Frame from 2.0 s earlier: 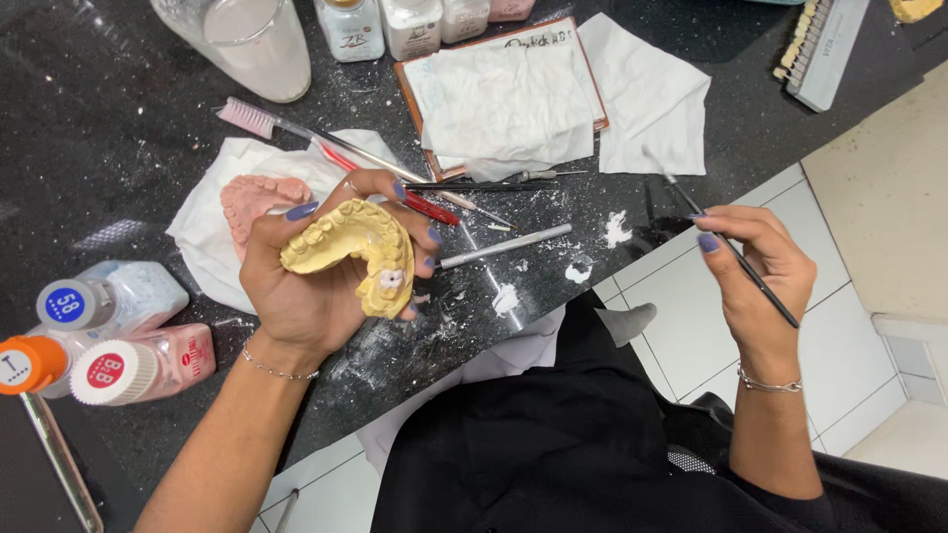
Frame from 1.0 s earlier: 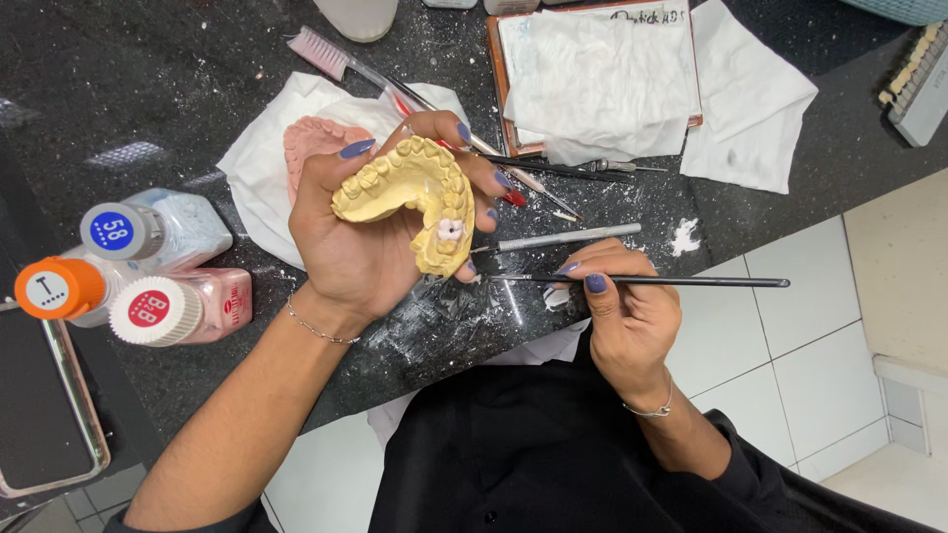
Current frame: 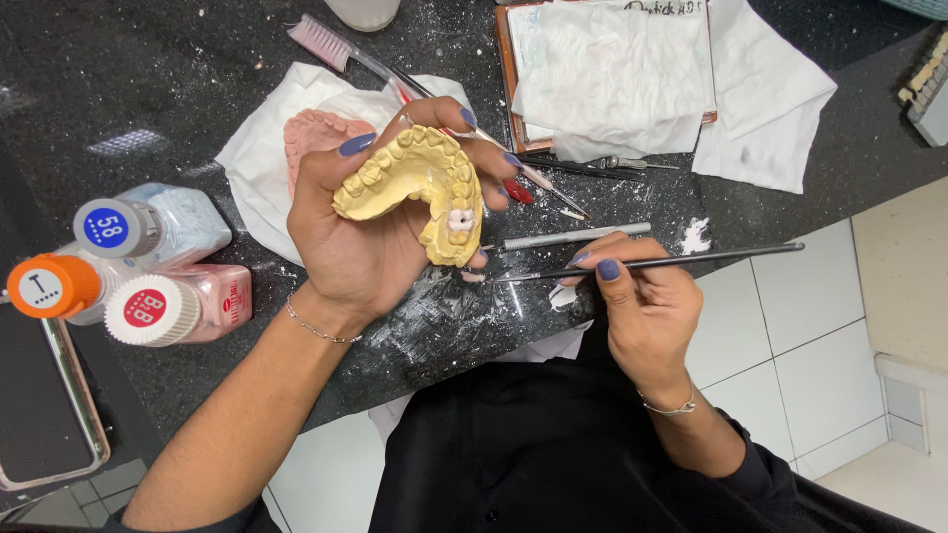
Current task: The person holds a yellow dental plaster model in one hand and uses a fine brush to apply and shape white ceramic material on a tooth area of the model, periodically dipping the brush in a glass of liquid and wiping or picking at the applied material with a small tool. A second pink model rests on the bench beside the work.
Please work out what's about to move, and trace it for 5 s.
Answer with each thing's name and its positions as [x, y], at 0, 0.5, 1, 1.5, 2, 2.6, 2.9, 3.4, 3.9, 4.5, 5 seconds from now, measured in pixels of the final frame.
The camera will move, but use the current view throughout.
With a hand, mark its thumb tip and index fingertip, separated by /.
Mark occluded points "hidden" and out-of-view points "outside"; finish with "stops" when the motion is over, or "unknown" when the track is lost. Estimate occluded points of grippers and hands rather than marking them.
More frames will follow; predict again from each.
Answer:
yellow dental plaster model: [419, 176] [418, 173] [418, 166] [420, 166] [442, 155] [426, 90] [431, 108] [453, 109] [460, 128] [479, 104] [467, 87]
fine black-handled brush: [646, 264] [636, 262] [640, 252] [636, 250] [692, 204] outside outside [686, 2] outside [692, 0] outside
left hand: [350, 146]/[461, 132] [355, 142]/[460, 132] [352, 139]/[457, 122] [355, 137]/[460, 124] [390, 137]/[474, 124] [404, 85]/[461, 74] [449, 139]/[457, 79] [401, 76]/[478, 77] [399, 85]/[483, 64] [423, 87]/[494, 42] [426, 78]/[472, 17]
right hand: [605, 263]/[588, 259] [586, 262]/[573, 258] [593, 254]/[580, 251] [598, 258]/[580, 261] [687, 211]/[681, 173] [615, 35]/[588, 58] [612, 51]/[587, 52] [625, 59]/[610, 48] [656, 38]/[622, 50] [680, 19]/[642, 30] outside/[639, 1]

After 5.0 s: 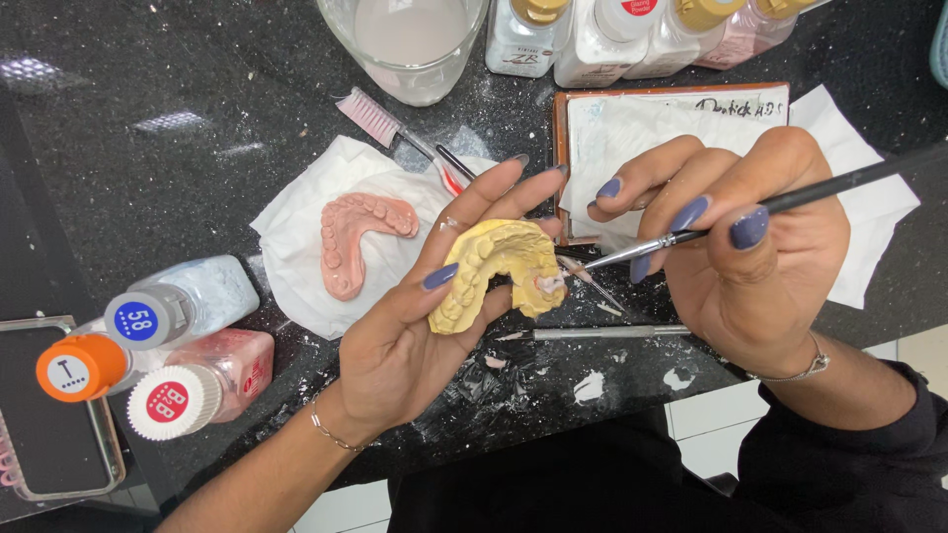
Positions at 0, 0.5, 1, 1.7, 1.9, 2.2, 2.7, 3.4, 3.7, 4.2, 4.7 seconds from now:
yellow dental plaster model: [496, 264] [499, 274] [510, 290] [513, 285] [514, 267] [491, 256] [481, 255] [480, 255] [489, 253] stops
fine black-handled brush: [755, 212] [759, 227] [782, 242] [769, 264] [783, 245] [805, 264] [811, 326] [784, 324] [756, 306] [732, 307] [732, 319]
left hand: [452, 275]/[511, 170] [465, 317]/[494, 174] [484, 346]/[508, 188] [474, 330]/[507, 198] [462, 310]/[507, 199] [427, 290]/[490, 184] [414, 268]/[486, 161] [404, 251]/[490, 171] [436, 271]/[473, 165] [438, 282]/[475, 167] [442, 285]/[481, 169]
right hand: [742, 226]/[699, 210] [714, 251]/[655, 240] [695, 276]/[648, 259] [693, 280]/[643, 260] [725, 264]/[675, 239] [738, 277]/[712, 243] [814, 352]/[721, 312] [757, 347]/[709, 310] [703, 323]/[665, 300] [619, 319]/[613, 301] [620, 325]/[613, 304]

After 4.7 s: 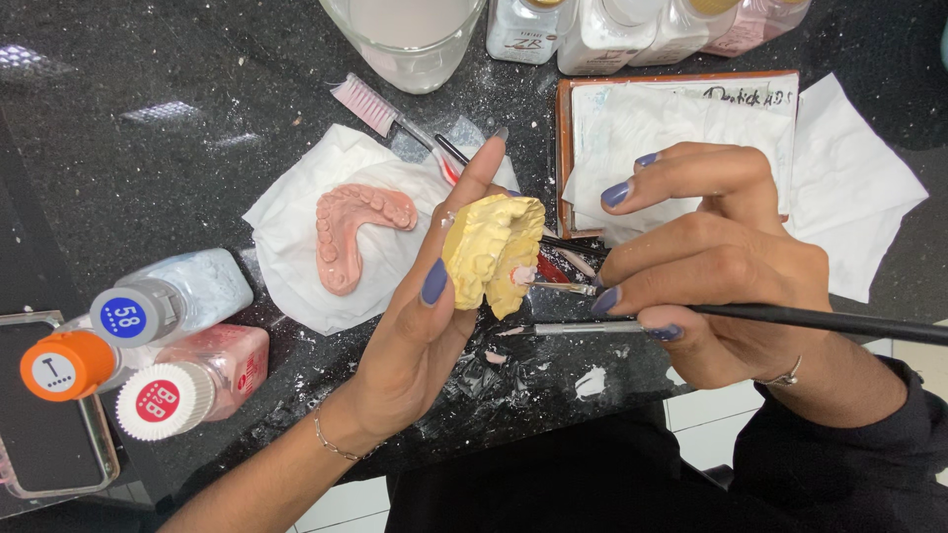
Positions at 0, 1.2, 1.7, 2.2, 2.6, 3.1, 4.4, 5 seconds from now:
fine black-handled brush: [748, 312] [725, 344] [726, 348] [725, 354] stops
right hand: [629, 318]/[622, 297] [608, 333]/[595, 314] [606, 341]/[595, 319] [598, 348]/[590, 322] [595, 342]/[585, 320] [591, 341]/[584, 319] [587, 354]/[582, 326] [600, 356]/[602, 324]

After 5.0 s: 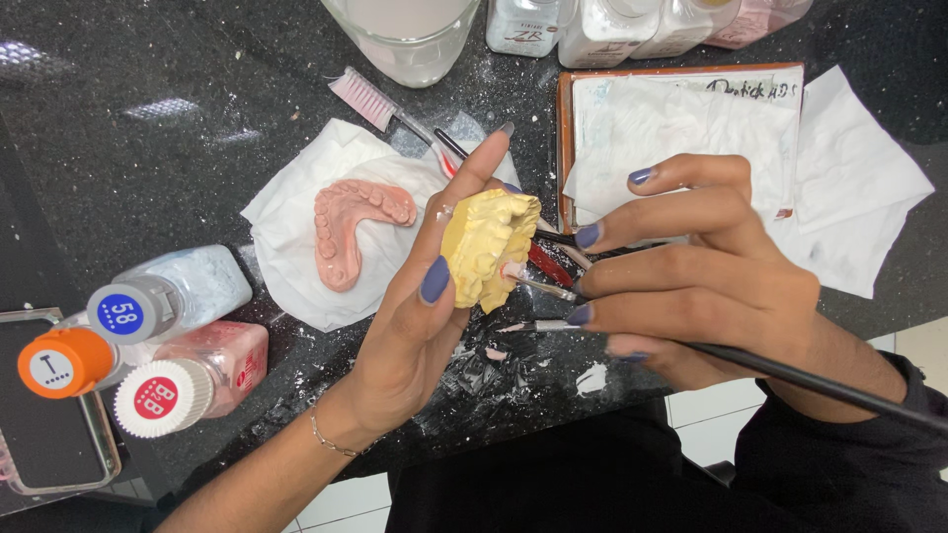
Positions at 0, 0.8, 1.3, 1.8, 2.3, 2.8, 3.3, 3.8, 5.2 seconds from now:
yellow dental plaster model: [489, 244] [488, 301] [469, 345] [492, 394] [426, 287] [431, 263] [430, 266] [431, 264] [437, 263]
fine black-handled brush: [726, 354] [896, 380] outside [820, 462] [702, 361] [669, 357] [668, 371] [670, 384] [668, 387]
left hand: [445, 277]/[485, 148] [385, 260]/[524, 196] [367, 287]/[536, 269] [417, 411]/[544, 306] [336, 301]/[452, 212] [362, 300]/[461, 212] [359, 307]/[464, 215] [359, 301]/[464, 212] [377, 299]/[465, 214]

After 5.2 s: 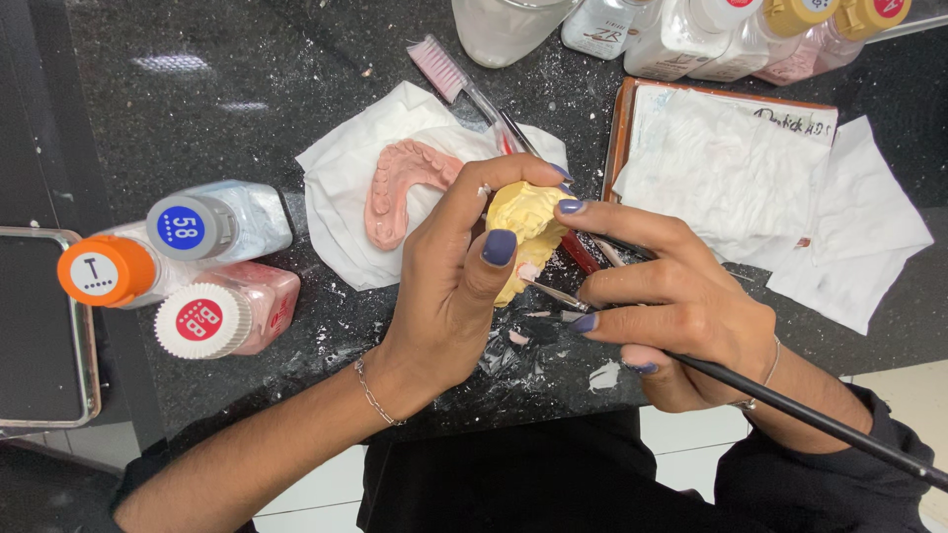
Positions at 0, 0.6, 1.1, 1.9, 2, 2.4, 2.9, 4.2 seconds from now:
left hand: [489, 249]/[542, 196] [491, 254]/[545, 196] [492, 251]/[539, 201] [490, 253]/[539, 201] [492, 251]/[540, 201] [499, 259]/[538, 208] [513, 262]/[541, 209] [521, 272]/[545, 215]

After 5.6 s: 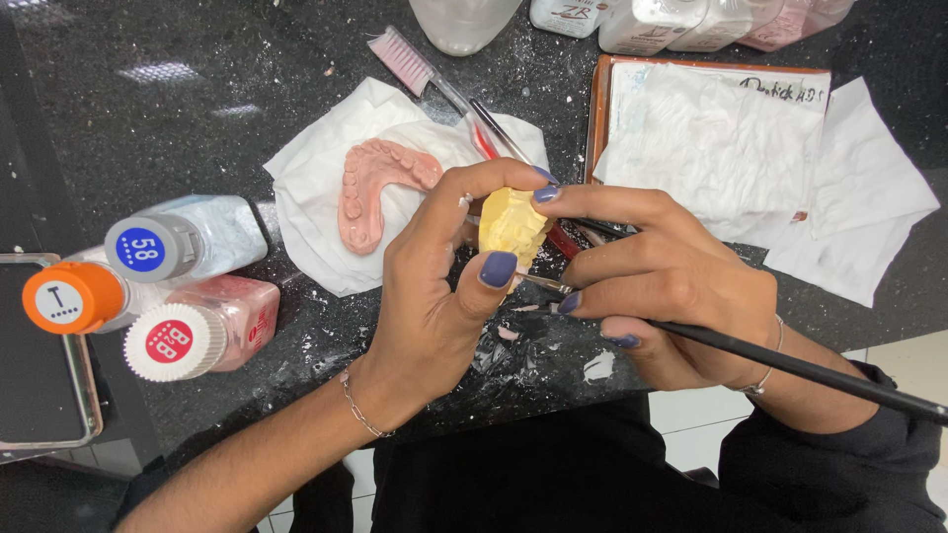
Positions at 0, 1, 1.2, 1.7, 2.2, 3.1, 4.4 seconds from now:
left hand: [500, 258]/[527, 196] [502, 264]/[525, 200] [503, 266]/[523, 197] [502, 268]/[531, 189] [508, 276]/[524, 194] [514, 280]/[529, 184] [515, 280]/[530, 188]
right hand: [582, 330]/[583, 302] [583, 336]/[582, 303] [578, 333]/[579, 302] [592, 334]/[589, 305] [590, 335]/[589, 302] [601, 345]/[589, 315] [601, 353]/[588, 328]

